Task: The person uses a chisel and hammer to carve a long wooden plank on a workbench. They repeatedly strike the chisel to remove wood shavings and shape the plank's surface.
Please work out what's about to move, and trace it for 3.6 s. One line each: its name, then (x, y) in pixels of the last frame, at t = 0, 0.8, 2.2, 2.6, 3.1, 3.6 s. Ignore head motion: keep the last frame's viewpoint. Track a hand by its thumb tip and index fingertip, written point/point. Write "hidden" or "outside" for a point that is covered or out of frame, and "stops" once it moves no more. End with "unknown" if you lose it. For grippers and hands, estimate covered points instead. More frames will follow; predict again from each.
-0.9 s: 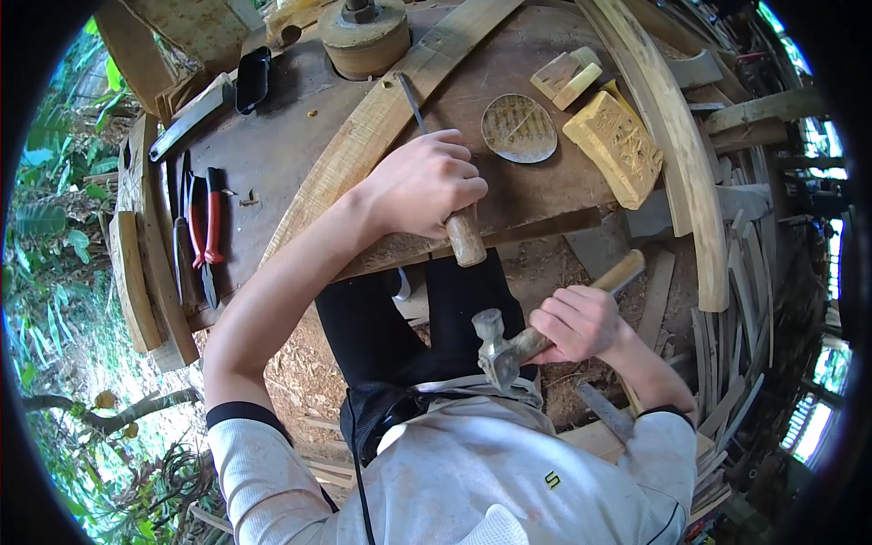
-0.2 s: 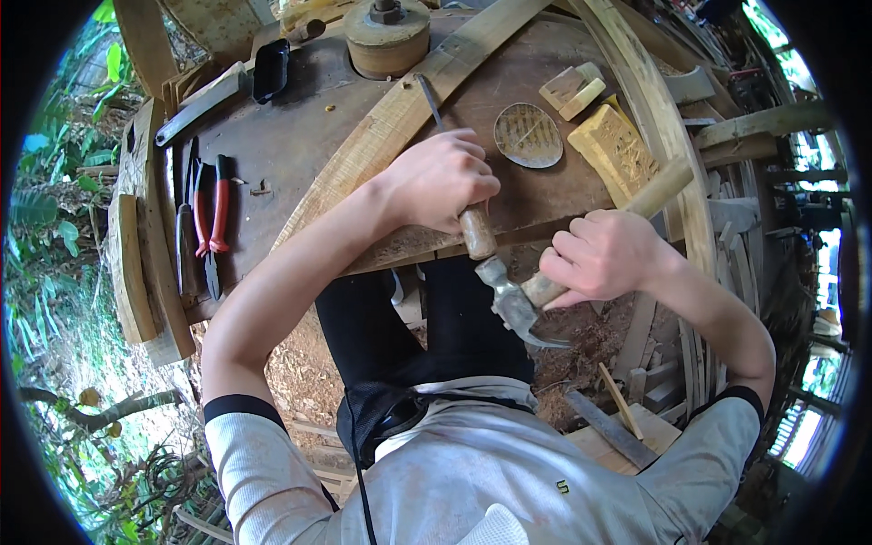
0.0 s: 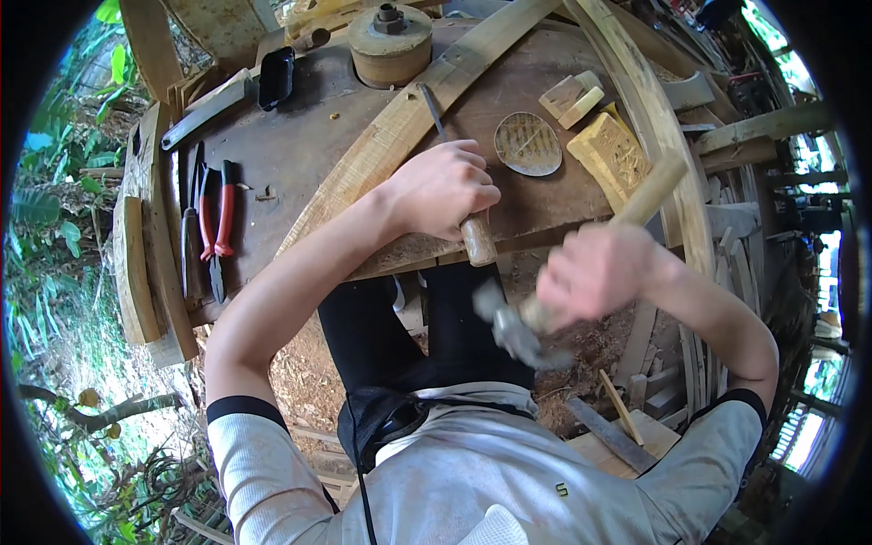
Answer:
wooden-handled chisel: (456, 177) (452, 189) (438, 203) (444, 205) (448, 206) (435, 207)
claw hammer with wooden handle: (548, 302) (536, 323) (537, 326) (529, 330) (522, 334) (515, 333)
long curved wooden plank: (379, 146) (379, 146) (380, 147) (383, 149) (392, 159) (394, 153)
left hand: (471, 225)/(469, 208) (472, 237)/(468, 221) (504, 209)/(460, 230) (507, 219)/(463, 233) (499, 218)/(465, 231) (480, 218)/(449, 219)
right hand: (545, 308)/(564, 272) (530, 342)/(554, 307) (524, 339)/(530, 308) (520, 345)/(527, 314) (512, 345)/(520, 318) (505, 348)/(516, 320)

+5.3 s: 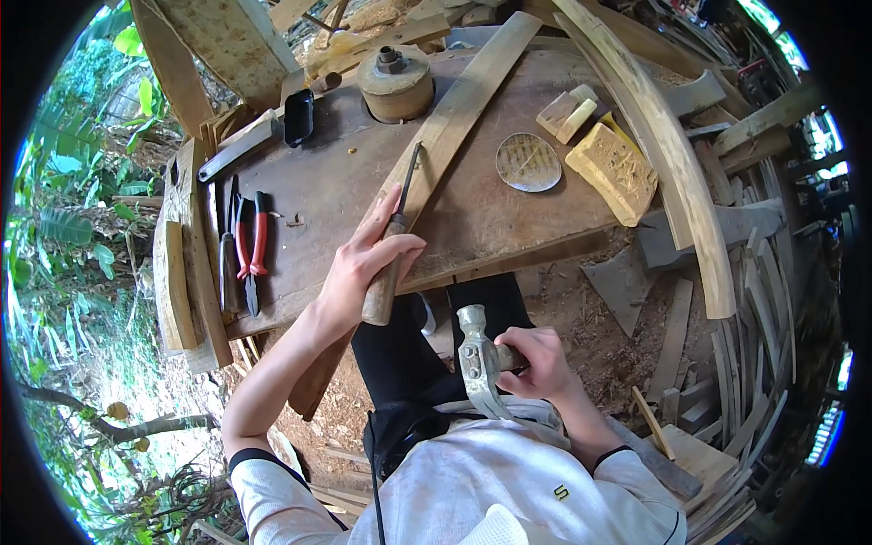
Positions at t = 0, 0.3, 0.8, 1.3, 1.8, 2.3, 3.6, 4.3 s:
claw hammer with wooden handle: (493, 358) (489, 361) (474, 371) (471, 372) (436, 388) (446, 377) (444, 343) (452, 374)
right hand: (486, 381)/(500, 346) (480, 382)/(495, 349) (468, 393)/(482, 355) (464, 395)/(476, 358) (431, 404)/(443, 371) (439, 384)/(448, 351) (441, 377)/(459, 345) (449, 386)/(456, 350)

